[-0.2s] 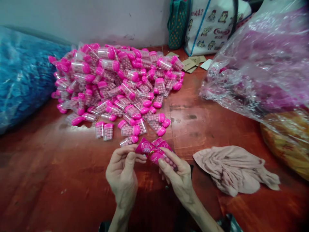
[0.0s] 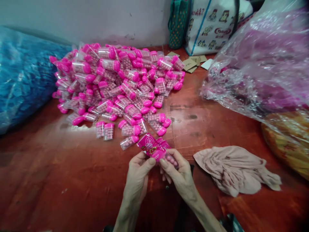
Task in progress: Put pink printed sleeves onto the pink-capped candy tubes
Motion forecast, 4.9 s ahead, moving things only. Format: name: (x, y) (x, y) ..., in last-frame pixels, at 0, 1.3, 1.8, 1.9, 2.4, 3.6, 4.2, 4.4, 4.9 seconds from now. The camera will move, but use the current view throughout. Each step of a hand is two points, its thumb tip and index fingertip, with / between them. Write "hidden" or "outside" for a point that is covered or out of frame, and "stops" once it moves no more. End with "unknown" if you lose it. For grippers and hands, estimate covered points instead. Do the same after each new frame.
pink-capped candy tube: (167, 158) (160, 166) (158, 165) (158, 166) (154, 163) (152, 164) (155, 166) (157, 164) (162, 166)
pink printed sleeve: (150, 146) (148, 147) (148, 148) (148, 148) (142, 143) (143, 145) (146, 147) (150, 148) (179, 150)
left hand: (156, 157)/(155, 151) (156, 156)/(164, 153) (155, 161)/(162, 158) (156, 161)/(162, 158) (149, 152)/(157, 149) (141, 157)/(151, 147) (153, 158)/(162, 153) (157, 162)/(161, 152) (170, 168)/(172, 168)

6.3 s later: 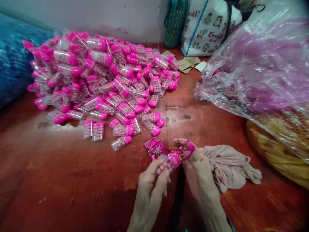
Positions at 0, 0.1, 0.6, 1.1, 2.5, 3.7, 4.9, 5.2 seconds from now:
pink-capped candy tube: (167, 164) (168, 164) (162, 163) (164, 166) (167, 170) (169, 175) (172, 171) (163, 172)
pink printed sleeve: (184, 151) (183, 155) (178, 157) (178, 160) (186, 159) (173, 147) (172, 146) (160, 149)
left hand: (168, 169)/(170, 162) (168, 168)/(167, 154) (167, 161)/(164, 157) (169, 161)/(167, 158) (157, 166)/(161, 162) (159, 167)/(167, 165) (165, 180)/(169, 190) (159, 160)/(164, 152)
right hand: (186, 152)/(182, 144) (189, 148)/(189, 144) (185, 152)/(187, 154) (188, 150)/(183, 150) (162, 172)/(161, 164) (175, 171)/(166, 171) (180, 164)/(173, 176) (166, 169)/(160, 170)

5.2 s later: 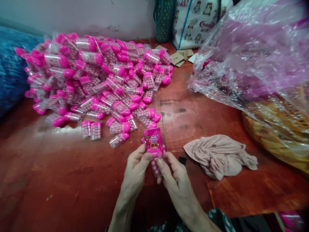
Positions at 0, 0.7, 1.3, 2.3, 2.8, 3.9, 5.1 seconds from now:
pink-capped candy tube: (157, 164) (158, 166) (155, 161) (153, 164) (155, 174) (160, 175) (167, 168)
pink printed sleeve: (154, 142) (152, 143) (141, 145) (138, 149) (142, 153) (163, 152) (177, 150)
left hand: (152, 152)/(158, 145) (154, 151)/(167, 151) (140, 152)/(152, 149) (142, 155)/(147, 154) (149, 162)/(161, 155) (165, 177)/(166, 170) (170, 169)/(174, 171)
right hand: (159, 160)/(155, 162) (154, 172)/(150, 163) (155, 166)/(152, 177) (151, 167)/(152, 178) (147, 178)/(149, 192) (166, 165)/(161, 173) (165, 164)/(158, 158)

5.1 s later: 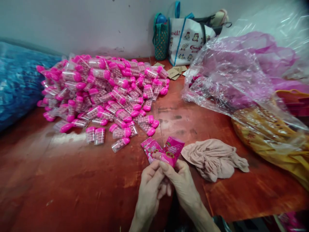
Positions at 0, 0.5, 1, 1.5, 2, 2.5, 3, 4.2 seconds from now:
pink-capped candy tube: (163, 166) (158, 169) (159, 171) (164, 166) (157, 164) (160, 164) (160, 162) (154, 161)
pink printed sleeve: (172, 151) (163, 149) (162, 147) (166, 144) (159, 141) (160, 144) (159, 142) (152, 141)
left hand: (166, 167)/(170, 170) (160, 163)/(162, 164) (159, 159)/(163, 171) (160, 161)/(173, 174) (152, 154)/(163, 167) (156, 157)/(166, 167) (156, 155)/(165, 171) (149, 155)/(156, 168)

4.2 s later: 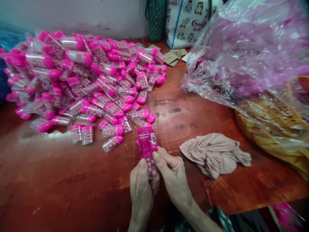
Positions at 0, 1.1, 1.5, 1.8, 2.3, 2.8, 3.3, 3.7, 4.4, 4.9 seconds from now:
pink-capped candy tube: (151, 164) (168, 163) (158, 159) (156, 159) (158, 161) (154, 161) (154, 164) (152, 162) (156, 163) (154, 165)
pink printed sleeve: (147, 141) (160, 143) (154, 140) (153, 141) (152, 136) (151, 138) (150, 140) (148, 140) (144, 145) (141, 149)
left hand: (145, 158)/(153, 170) (160, 166)/(164, 158) (154, 167)/(159, 156) (153, 162)/(158, 156) (148, 157)/(149, 151) (145, 161)/(151, 156) (142, 162)/(147, 159) (142, 161)/(145, 156) (146, 152)/(148, 160) (134, 145)/(130, 139)
right hand: (156, 154)/(150, 171) (170, 182)/(163, 171) (166, 167)/(158, 162) (162, 167)/(158, 151) (151, 170)/(150, 151) (149, 174)/(156, 148) (147, 176)/(151, 152) (149, 174)/(147, 172) (151, 163)/(151, 174) (151, 166)/(147, 173)

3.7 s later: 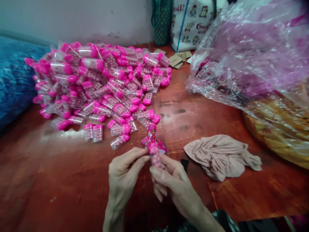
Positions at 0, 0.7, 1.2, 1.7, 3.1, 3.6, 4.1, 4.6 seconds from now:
pink-capped candy tube: (155, 159) (160, 160) (157, 162) (157, 161) (159, 161) (154, 162) (157, 166) (160, 156)
pink printed sleeve: (153, 138) (149, 143) (146, 146) (147, 147) (152, 145) (148, 142) (152, 147) (158, 135)
left hand: (147, 158)/(150, 153) (150, 149)/(152, 157) (140, 143)/(136, 137) (138, 139)/(135, 142) (151, 155)/(153, 154) (143, 143)/(157, 141) (149, 154)/(164, 150) (151, 153)/(157, 144)
right hand: (152, 169)/(150, 168) (155, 160)/(155, 171) (154, 162)/(151, 170) (154, 160)/(153, 171) (160, 156)/(159, 169) (159, 154)/(152, 167) (161, 158)/(157, 179) (166, 149)/(160, 164)

